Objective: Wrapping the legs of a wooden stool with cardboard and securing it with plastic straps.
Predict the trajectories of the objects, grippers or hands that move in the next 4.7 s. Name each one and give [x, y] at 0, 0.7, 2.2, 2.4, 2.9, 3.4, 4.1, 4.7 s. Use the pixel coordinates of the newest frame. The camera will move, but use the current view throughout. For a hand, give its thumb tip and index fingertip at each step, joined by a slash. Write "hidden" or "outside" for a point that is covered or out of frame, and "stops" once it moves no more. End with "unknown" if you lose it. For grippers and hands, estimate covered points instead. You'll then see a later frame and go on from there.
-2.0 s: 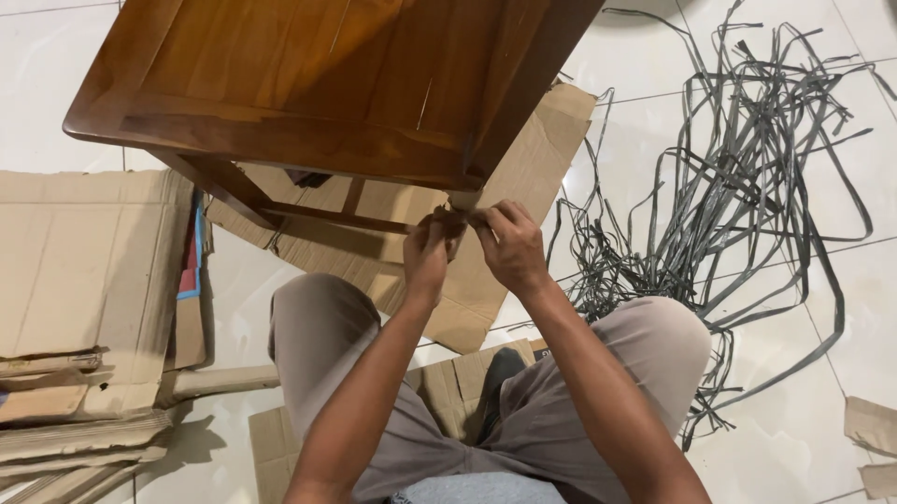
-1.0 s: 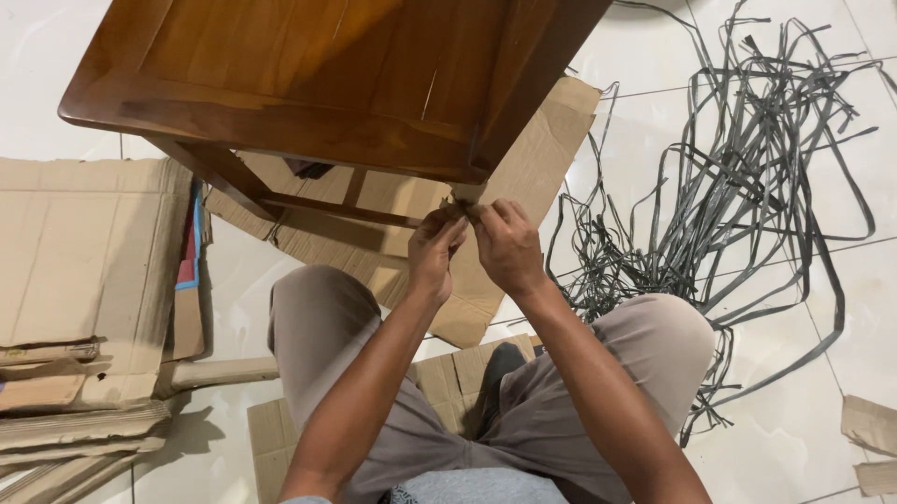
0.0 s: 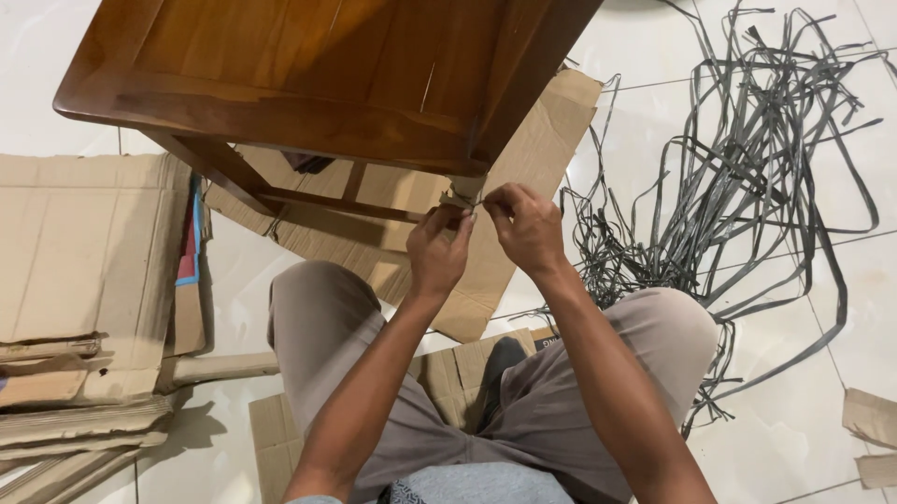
left hand: [475, 217]/[467, 213] [468, 222]/[464, 220] [458, 210]/[463, 213] [460, 210]/[463, 209] [464, 211]/[461, 205] [470, 208]/[472, 210] [474, 203]/[469, 199] [470, 194]/[484, 190]
right hand: [491, 207]/[487, 204] [493, 194]/[493, 195] [494, 200]/[503, 208] [496, 195]/[501, 181] [485, 197]/[486, 195] [490, 196]/[487, 206] [473, 210]/[472, 198] [485, 207]/[480, 199]

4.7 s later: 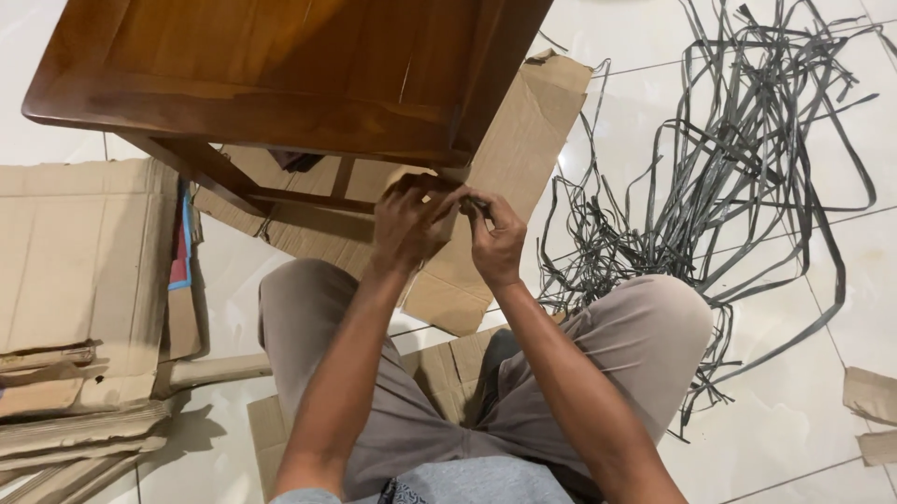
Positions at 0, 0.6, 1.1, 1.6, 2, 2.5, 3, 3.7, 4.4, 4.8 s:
short dark plastic strap: [465, 197] [470, 194] [464, 190] [461, 189] [459, 191] [456, 191] [456, 192] [457, 192] [452, 188] [454, 179]
left hand: [454, 191]/[467, 186] [452, 197]/[460, 193] [451, 197]/[463, 193] [460, 191]/[462, 188] [461, 199]/[451, 198] [458, 198]/[453, 195] [450, 197]/[449, 195] [451, 196]/[450, 193] [467, 200]/[457, 206] [491, 237]/[484, 244]
right hand: [470, 203]/[464, 195] [474, 200]/[479, 199] [468, 198]/[468, 190] [467, 200]/[465, 191] [466, 202]/[460, 194] [464, 202]/[460, 195] [469, 200]/[463, 204] [473, 208]/[470, 213] [481, 219]/[477, 216] [505, 272]/[507, 268]

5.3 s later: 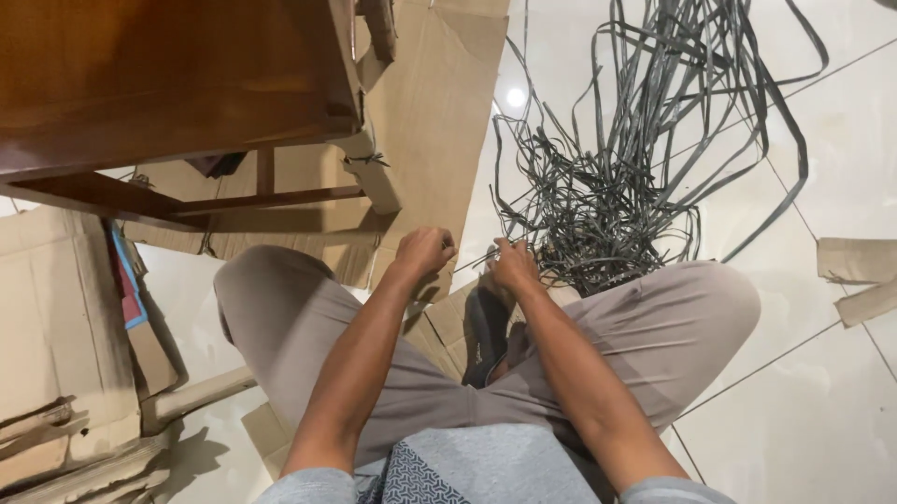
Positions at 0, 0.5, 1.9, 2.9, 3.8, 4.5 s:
short dark plastic strap: hidden [505, 250] [436, 174] [403, 184] [380, 199] [379, 187]
left hand: [449, 251]/[447, 250] [451, 252]/[449, 249] [406, 183]/[403, 184] [342, 179]/[349, 173] [352, 189]/[356, 189] [375, 187]/[366, 181]
right hand: [490, 262]/[497, 245] [512, 240]/[509, 240] [481, 170]/[490, 176] [380, 136]/[379, 143] [384, 197]/[383, 198] [384, 198]/[381, 199]

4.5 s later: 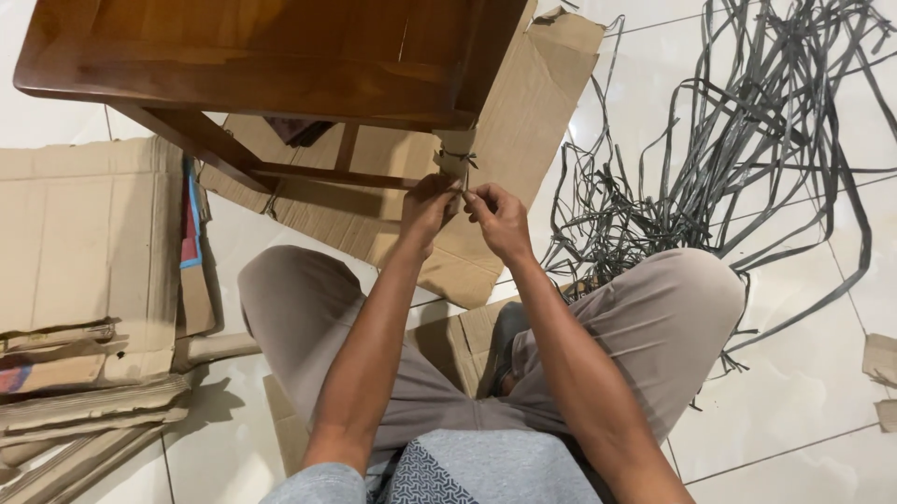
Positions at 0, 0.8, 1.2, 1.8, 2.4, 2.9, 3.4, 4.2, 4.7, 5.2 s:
left hand: [459, 187]/[448, 181] [468, 188]/[457, 183] [470, 191]/[457, 188] [466, 204]/[460, 199] [457, 182]/[453, 182] [459, 192]/[453, 184] [457, 201]/[449, 191] [450, 197]/[448, 191] [445, 199]/[448, 194] [451, 202]/[455, 197]
right hand: [471, 198]/[466, 199] [475, 203]/[476, 199] [473, 199]/[473, 189] [480, 187]/[476, 189] [470, 185]/[469, 184] [468, 185]/[470, 182] [472, 195]/[470, 191] [477, 177]/[478, 173] [487, 166]/[489, 165] [467, 189]/[461, 178]

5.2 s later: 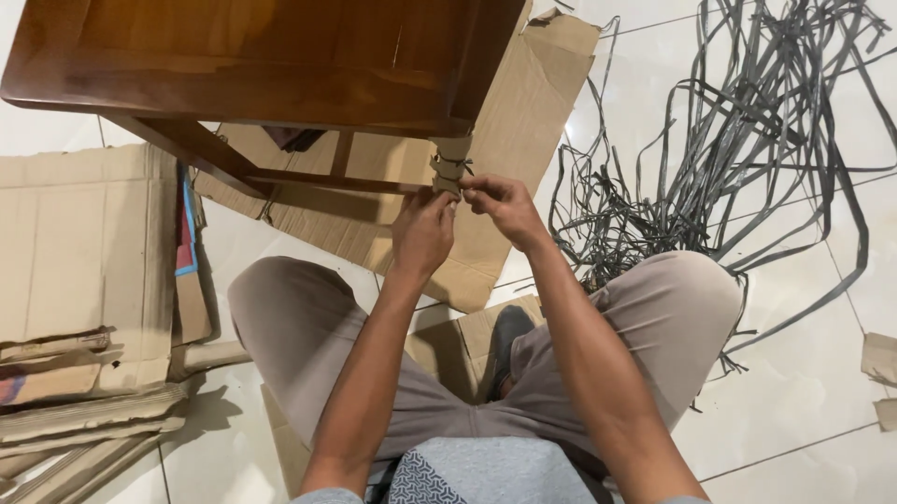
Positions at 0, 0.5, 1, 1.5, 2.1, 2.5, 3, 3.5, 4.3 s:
left hand: [451, 207]/[455, 202] [444, 190]/[445, 190] [455, 192]/[449, 190] [456, 194]/[452, 187] [455, 193]/[450, 189] [456, 196]/[450, 188] [457, 180]/[452, 174] [464, 177]/[459, 170] [499, 221]/[488, 216]
right hand: [467, 194]/[461, 183] [457, 195]/[454, 187] [457, 198]/[450, 199] [458, 193]/[460, 190] [452, 201]/[450, 187] [455, 201]/[456, 190] [463, 195]/[465, 198] [463, 196]/[464, 201] [485, 235]/[485, 236]

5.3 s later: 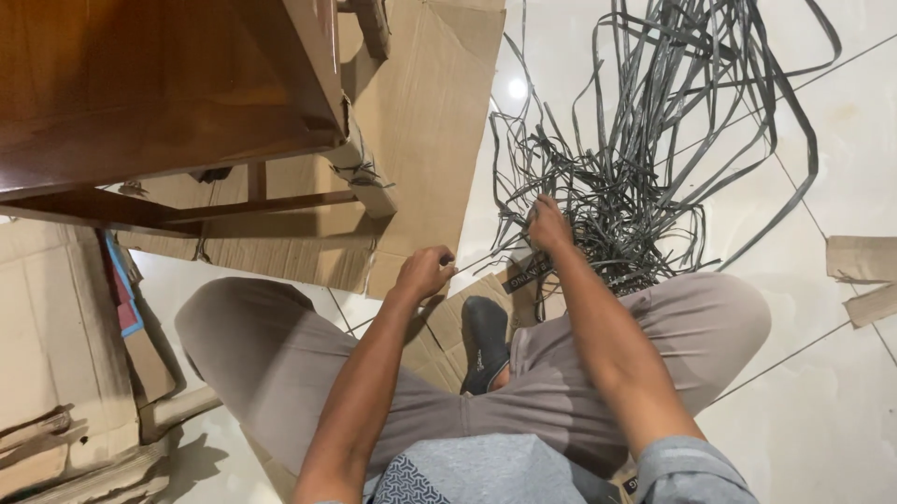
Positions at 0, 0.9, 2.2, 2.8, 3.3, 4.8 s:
short dark plastic strap: [533, 220] [428, 246] [417, 221] [387, 196] [379, 204] [374, 228]
left hand: [450, 271]/[451, 261] [427, 227]/[431, 232] [339, 215]/[339, 210] [334, 185]/[331, 154] [331, 206]/[334, 208] [371, 212]/[366, 210]
right hand: [532, 218]/[533, 204] [439, 271]/[441, 278] [413, 181]/[417, 184] [369, 158]/[371, 160] [369, 173]/[375, 179] [374, 241]/[370, 237]

